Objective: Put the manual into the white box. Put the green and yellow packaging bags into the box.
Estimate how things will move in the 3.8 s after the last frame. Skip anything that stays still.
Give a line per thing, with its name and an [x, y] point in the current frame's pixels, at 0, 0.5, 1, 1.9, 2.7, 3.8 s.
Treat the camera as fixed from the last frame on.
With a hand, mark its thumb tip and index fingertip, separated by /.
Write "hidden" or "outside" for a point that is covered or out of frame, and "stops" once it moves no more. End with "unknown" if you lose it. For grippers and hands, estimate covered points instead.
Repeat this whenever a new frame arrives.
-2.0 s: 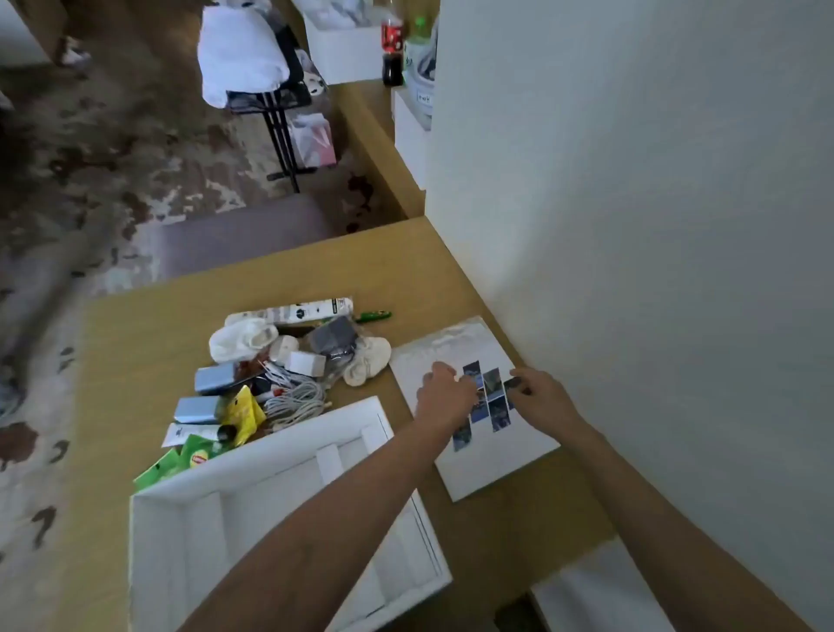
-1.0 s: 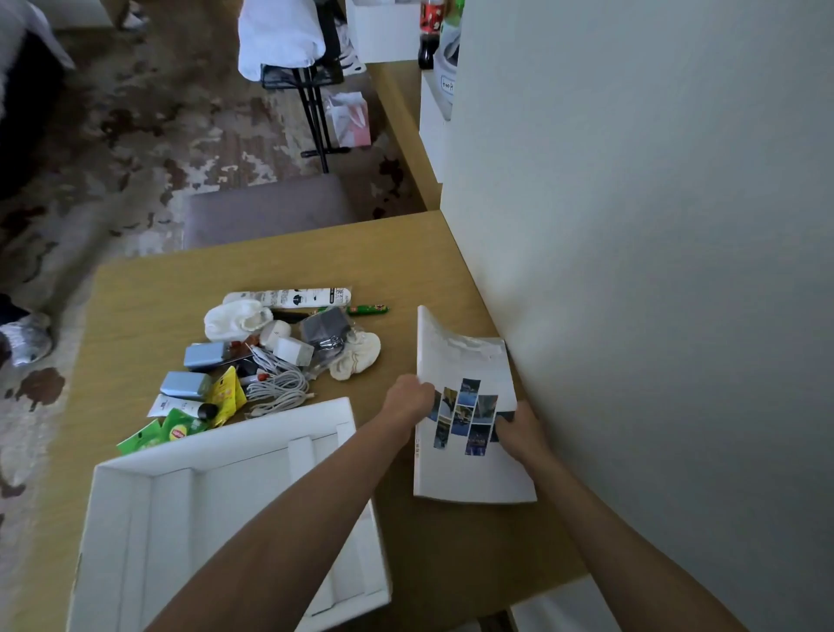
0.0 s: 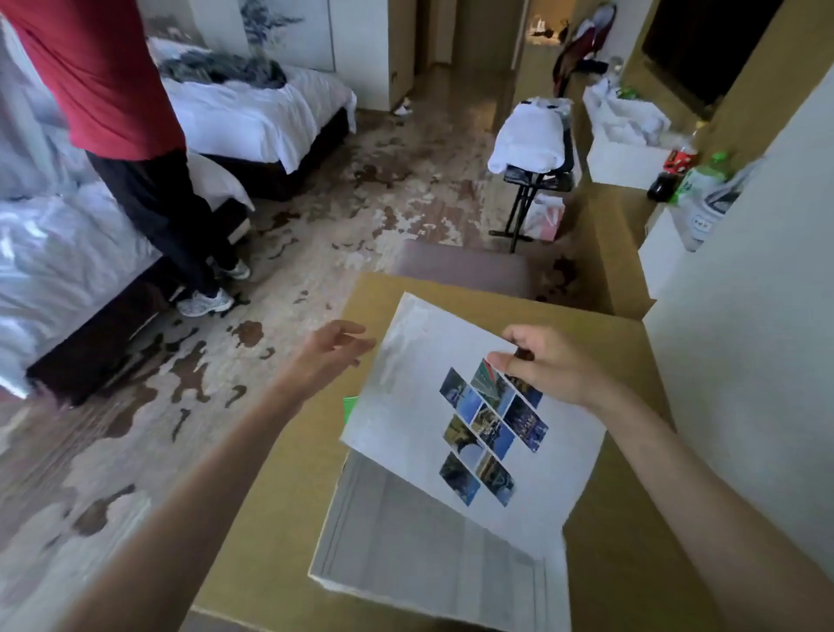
white manual with photo cover: [480, 425] [479, 465] [458, 521] [447, 540] stops
green tea packet: [349, 408] [349, 408] [349, 408] [349, 408] [363, 413] [343, 430]
green tea packet: [390, 405] [390, 405] [390, 405] [390, 405] [390, 405] [380, 418]
left hand: [368, 341]/[366, 331] [408, 354]/[416, 348] [375, 429]/[411, 421] [399, 493]/[416, 479] [341, 411]/[354, 409] [323, 414]/[323, 412]
right hand: [488, 355]/[485, 355] [475, 394]/[465, 384] [445, 457]/[456, 459] [470, 517]/[459, 486] [406, 406]/[396, 392] [395, 418]/[376, 404]

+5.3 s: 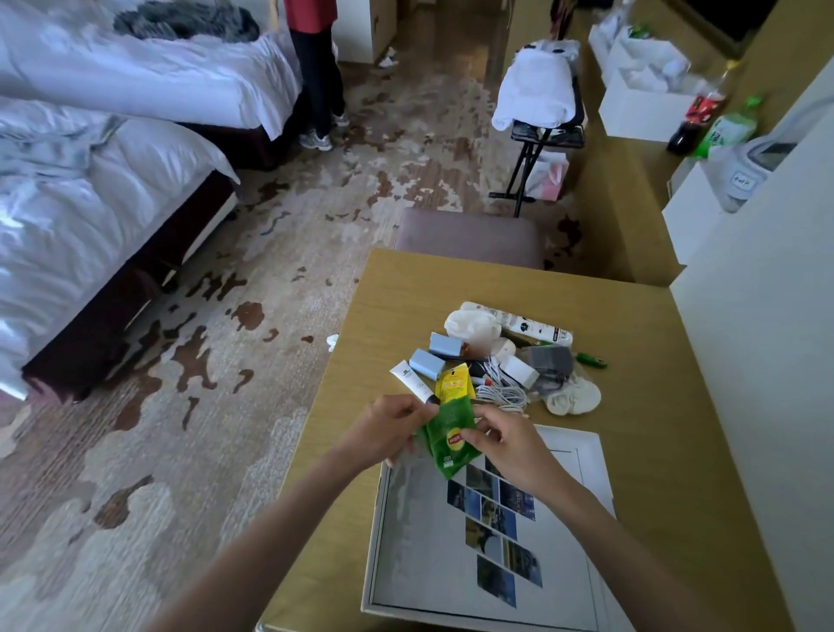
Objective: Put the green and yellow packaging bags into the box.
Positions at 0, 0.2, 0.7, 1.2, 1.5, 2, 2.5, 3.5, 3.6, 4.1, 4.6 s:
green tea packet: [455, 435] [457, 440] [455, 441] [452, 452] [454, 451] [442, 465] [419, 457] stops
yellow tea packets: [455, 383] [455, 383] [455, 383] [455, 383] [455, 383] [455, 383] [455, 383] [451, 386] [451, 388] [463, 358] [450, 393]
left hand: [434, 408]/[427, 428] [432, 418]/[430, 431] [430, 433]/[433, 431] [435, 428]/[434, 437] [431, 431]/[430, 438] [396, 425]/[402, 415] [390, 422]/[395, 409] [421, 388]/[435, 382] [416, 390]/[428, 381] [425, 355]/[431, 359] [424, 375]/[429, 395]
right hand: [460, 431]/[455, 418] [464, 426]/[452, 420] [467, 422]/[459, 423] [460, 436]/[457, 445] [461, 431]/[457, 433] [456, 468]/[454, 465] [427, 456]/[438, 451] [460, 378]/[472, 373] [451, 381]/[470, 366] [475, 348]/[479, 353] [465, 387]/[466, 384]

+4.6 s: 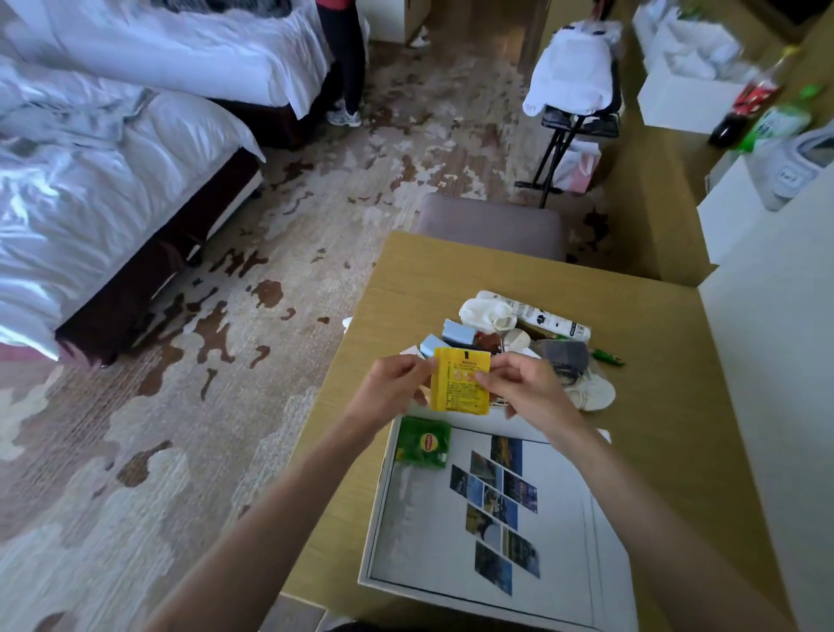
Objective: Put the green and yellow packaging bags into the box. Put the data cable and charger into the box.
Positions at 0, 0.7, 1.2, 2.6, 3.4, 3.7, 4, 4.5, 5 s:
yellow tea packets: [460, 381] [448, 434] [426, 441] [437, 444] stops
large coiled white cable: [512, 385] [512, 385] [512, 385] [507, 394] [578, 385] [603, 379] [581, 385] [549, 429] [530, 441]
small coiled white cable: [506, 400] [506, 400] [506, 400] [506, 400] [510, 411] hidden hidden hidden [483, 392]
left hand: [434, 360]/[439, 380] [406, 430]/[405, 426] [382, 414]/[392, 407] [474, 392]/[478, 395] [484, 404]/[497, 403] [492, 409]/[492, 411] [485, 395]/[478, 398] [455, 405]/[462, 408] [459, 383]/[460, 381]
right hand: [475, 375]/[476, 371] [460, 437]/[461, 439] [433, 431]/[442, 429] [513, 397]/[516, 394] [590, 386]/[584, 378] [619, 393]/[609, 383] [595, 395]/[583, 390] [565, 426]/[558, 423] [545, 435]/[536, 426]

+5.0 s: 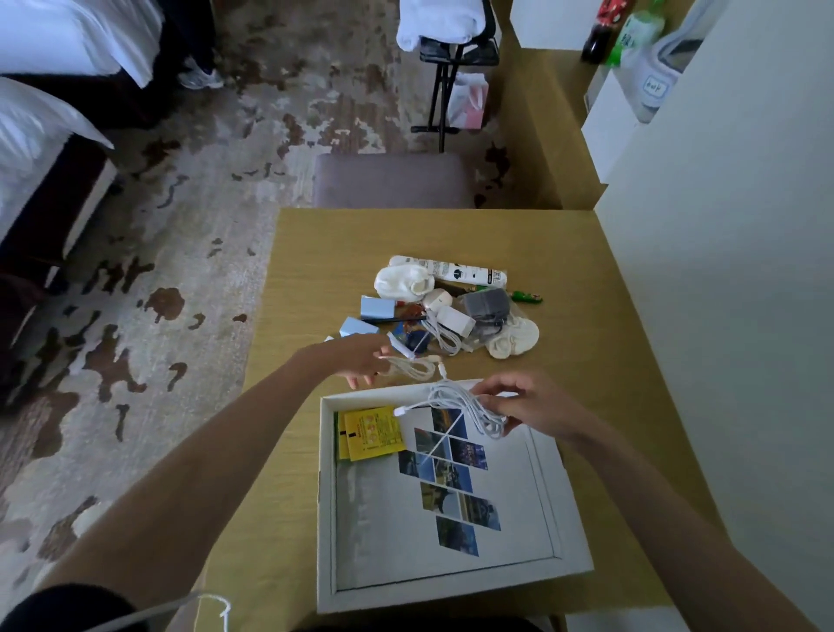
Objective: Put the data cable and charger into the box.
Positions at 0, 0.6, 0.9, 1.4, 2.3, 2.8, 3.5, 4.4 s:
large coiled white cable: [467, 408] [455, 444] [446, 427] [461, 425] [440, 421] [447, 420] stops
small coiled white cable: [413, 367] [391, 376] [407, 415] [454, 456] [446, 453] stops
bundled white cable: [443, 335] [443, 335] [443, 335] [443, 335] [443, 335] [443, 335] [433, 323] [468, 287]
small light blue box: [358, 328] [358, 328] [358, 328] [358, 328] [358, 328] [358, 328] [366, 334] [373, 320]
left hand: [386, 364]/[387, 361] [363, 388]/[366, 391] [380, 422]/[384, 425] [439, 452]/[440, 457] [364, 444]/[380, 424] [399, 386]/[404, 384] [351, 343]/[357, 321] [376, 331]/[367, 308]
right hand: [479, 399]/[468, 393] [471, 431]/[457, 430] [466, 410]/[461, 403] [475, 467]/[462, 438] [453, 439]/[459, 429] [468, 353]/[462, 345] [428, 330]/[441, 327] [463, 284]/[467, 291]

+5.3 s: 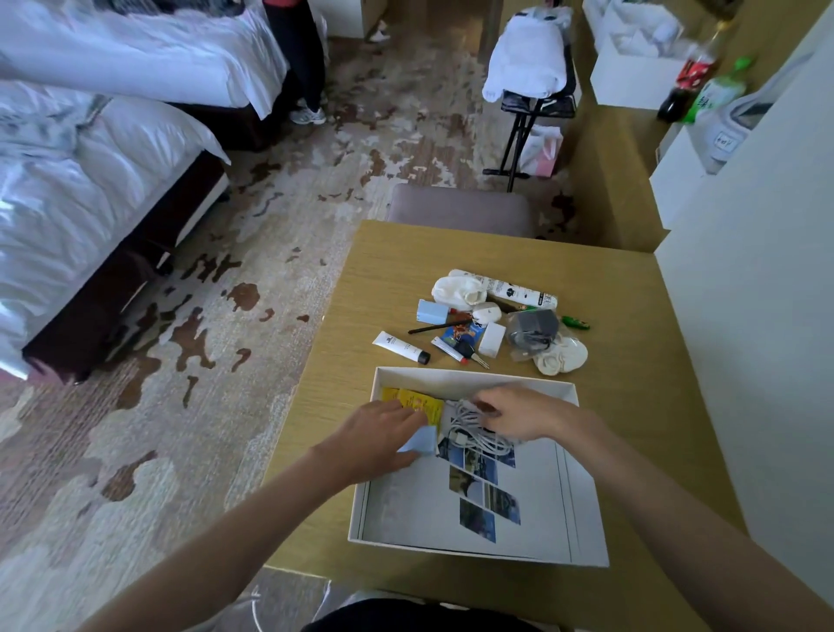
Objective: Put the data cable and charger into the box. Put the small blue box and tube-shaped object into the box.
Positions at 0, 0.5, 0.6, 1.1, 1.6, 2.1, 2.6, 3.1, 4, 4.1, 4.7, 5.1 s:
small light blue box: [420, 440] [419, 462] [419, 465] [416, 478] [408, 498] [392, 522] [387, 527] stops
small light blue box: [433, 311] [433, 311] [433, 311] [433, 311] [433, 311] [433, 311] [433, 311] [433, 311] [433, 309] [437, 301] [415, 396] [409, 449]
white charger: [491, 340] [491, 340] [491, 340] [491, 340] [491, 340] [491, 340] [491, 340] [491, 336] [507, 319] [505, 323] [456, 449] [456, 479]
left hand: [420, 449]/[426, 418] [414, 469]/[420, 439] [413, 472]/[418, 443] [406, 480]/[407, 456] [400, 507]/[414, 464] [393, 505]/[412, 503] [410, 369]/[421, 367] [420, 321]/[424, 325] [433, 317]/[425, 303] [437, 306]/[428, 294] [420, 403]/[413, 384] [419, 462]/[408, 429]
right hand: [481, 416]/[484, 421] [493, 422]/[484, 400] [495, 418]/[484, 403] [482, 422]/[480, 421] [466, 413]/[480, 417] [449, 477]/[445, 471] [463, 386]/[457, 386] [495, 333]/[506, 344] [506, 312]/[503, 319] [503, 316]/[497, 314] [454, 457]/[462, 444] [461, 503]/[465, 491]

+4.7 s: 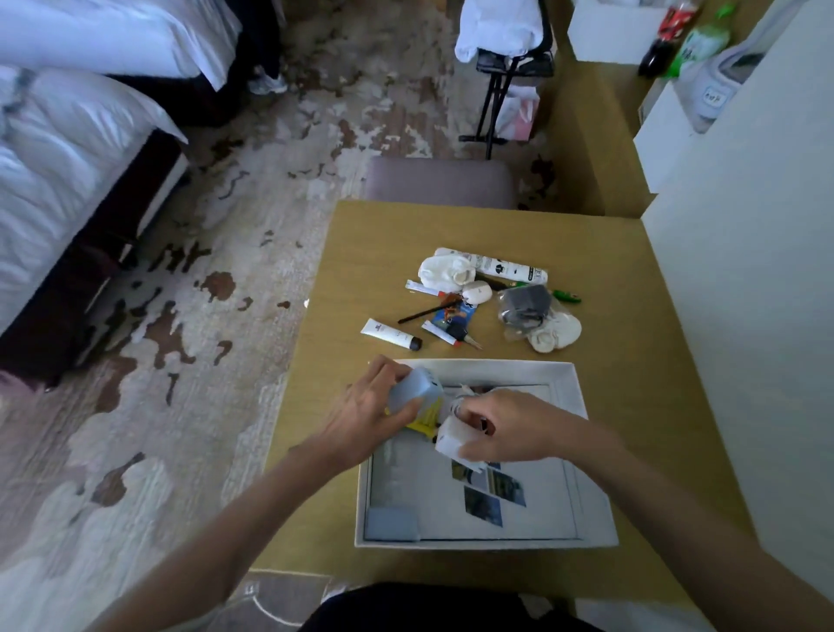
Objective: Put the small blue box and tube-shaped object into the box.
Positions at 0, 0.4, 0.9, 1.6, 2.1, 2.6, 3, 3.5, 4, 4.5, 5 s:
small light blue box: [413, 391] [411, 446] [412, 452] [433, 464] [502, 488] [492, 523] stops
white charger: [459, 440] [460, 471] [461, 505] [445, 523] stops
white tube with black cap: [391, 335] [391, 335] [391, 335] [391, 335] [391, 335] [391, 335] [391, 335] [391, 335] [394, 331] [396, 350] [387, 300]
small white tube with orange cap: [440, 334] [440, 334] [440, 334] [440, 334] [440, 334] [440, 334] [440, 334] [440, 334] [440, 334] [434, 336] [451, 318]
left hand: [420, 399]/[409, 377] [422, 459]/[408, 424] [420, 464]/[410, 431] [441, 480]/[435, 441] [507, 501]/[504, 465] [473, 492]/[479, 496] [468, 421]/[469, 421] [405, 332]/[416, 334] [371, 327]/[377, 323] [389, 348]/[390, 331] [391, 312]/[384, 291]
right hand: [458, 450]/[465, 435] [467, 494]/[470, 480] [462, 519]/[474, 501] [459, 500]/[449, 460] [511, 501]/[516, 481] [522, 516]/[507, 507] [497, 441]/[488, 443] [466, 346]/[462, 340] [439, 336]/[442, 328] [443, 339]/[453, 333] [450, 321]/[458, 336]

